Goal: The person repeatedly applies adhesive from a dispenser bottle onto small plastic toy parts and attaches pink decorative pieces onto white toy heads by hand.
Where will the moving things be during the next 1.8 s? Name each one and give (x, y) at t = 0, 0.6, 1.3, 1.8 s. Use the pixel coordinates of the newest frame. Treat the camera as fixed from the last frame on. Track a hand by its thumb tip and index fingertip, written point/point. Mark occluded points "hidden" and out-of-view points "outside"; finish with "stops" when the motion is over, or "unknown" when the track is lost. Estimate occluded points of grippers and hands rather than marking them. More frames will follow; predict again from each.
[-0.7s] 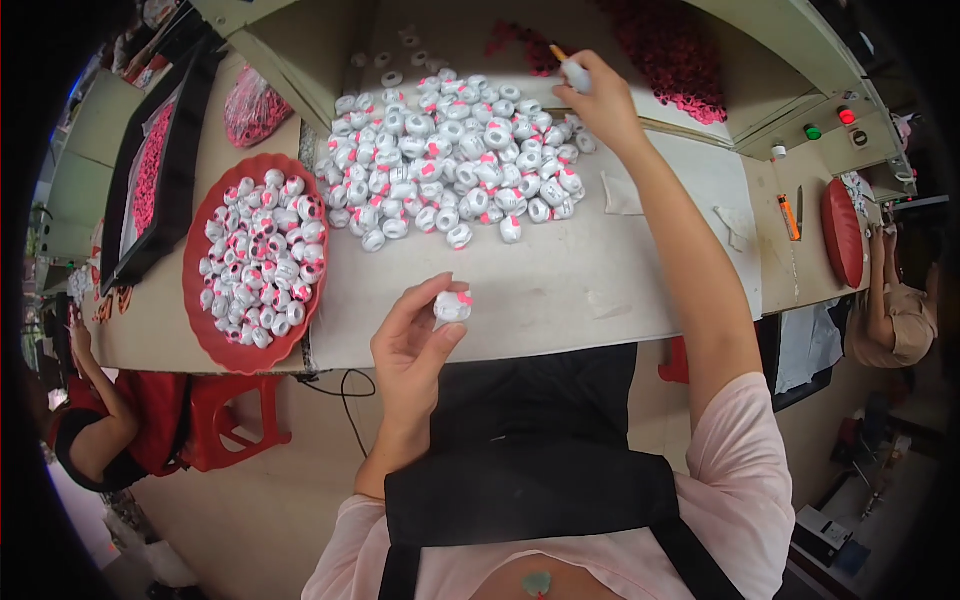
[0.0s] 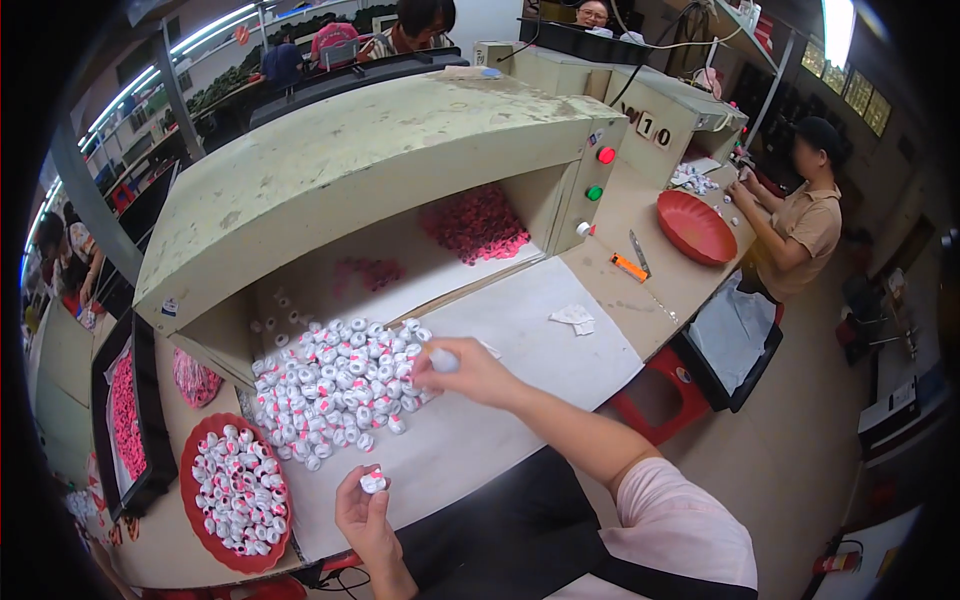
white toy head with pink bow: (374, 481) (421, 480) (425, 489) (439, 499)
glue bottle with orange nozzle: (441, 360) (477, 461) (470, 471) (466, 477)
left hand: (384, 492)/(359, 469) (431, 491)/(415, 469) (433, 502)/(417, 477) (441, 513)/(433, 494)
right hand: (419, 381)/(421, 377) (450, 484)/(450, 476) (443, 491)/(447, 479) (450, 508)/(435, 485)

